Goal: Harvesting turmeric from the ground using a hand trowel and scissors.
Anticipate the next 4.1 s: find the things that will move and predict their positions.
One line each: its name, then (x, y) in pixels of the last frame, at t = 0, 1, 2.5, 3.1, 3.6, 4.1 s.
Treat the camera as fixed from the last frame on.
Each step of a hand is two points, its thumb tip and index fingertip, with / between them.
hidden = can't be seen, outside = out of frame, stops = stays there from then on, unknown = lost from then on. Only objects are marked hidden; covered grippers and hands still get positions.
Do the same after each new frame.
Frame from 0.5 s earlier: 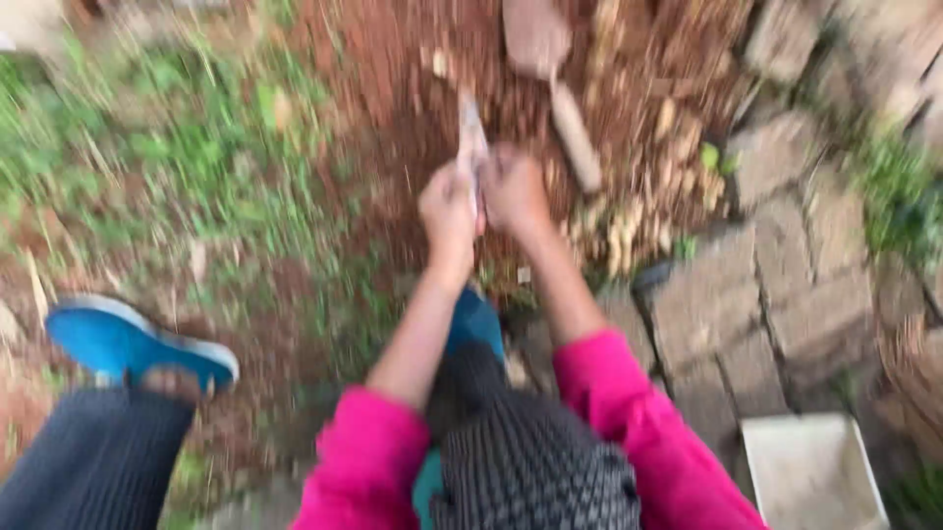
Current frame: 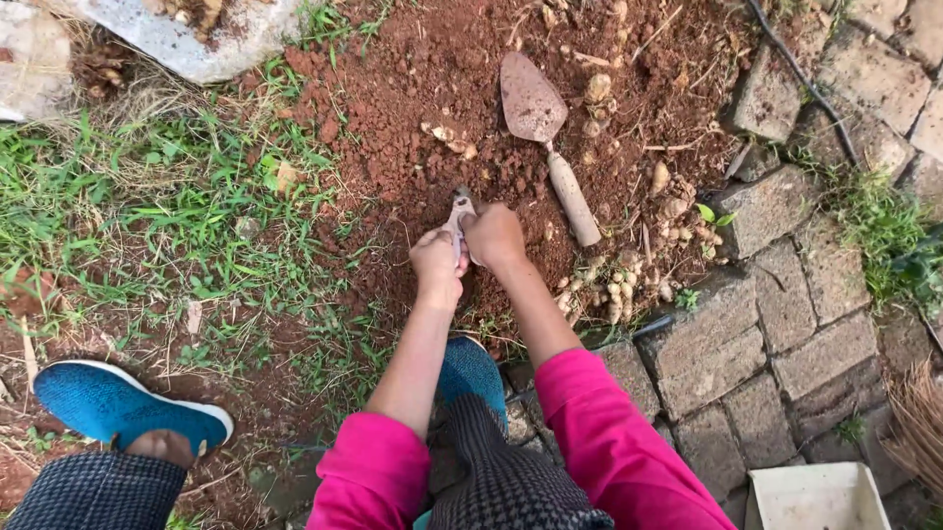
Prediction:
pale pink scissors: (460, 221) (511, 221) (425, 248) (372, 252) (387, 244) (404, 218)
hand trowel with wooden handle: (550, 147) (550, 147) (652, 236) (443, 265) (432, 273) (473, 231)
left hand: (446, 236)/(456, 232) (505, 234)/(512, 235) (412, 254)/(419, 246) (362, 265)/(367, 258) (378, 254)/(384, 248) (388, 241)/(392, 233)
right hand: (462, 218)/(467, 229) (517, 214)/(529, 230) (665, 293)/(676, 257) (459, 298)/(466, 265) (451, 310)/(460, 276) (471, 279)/(481, 249)

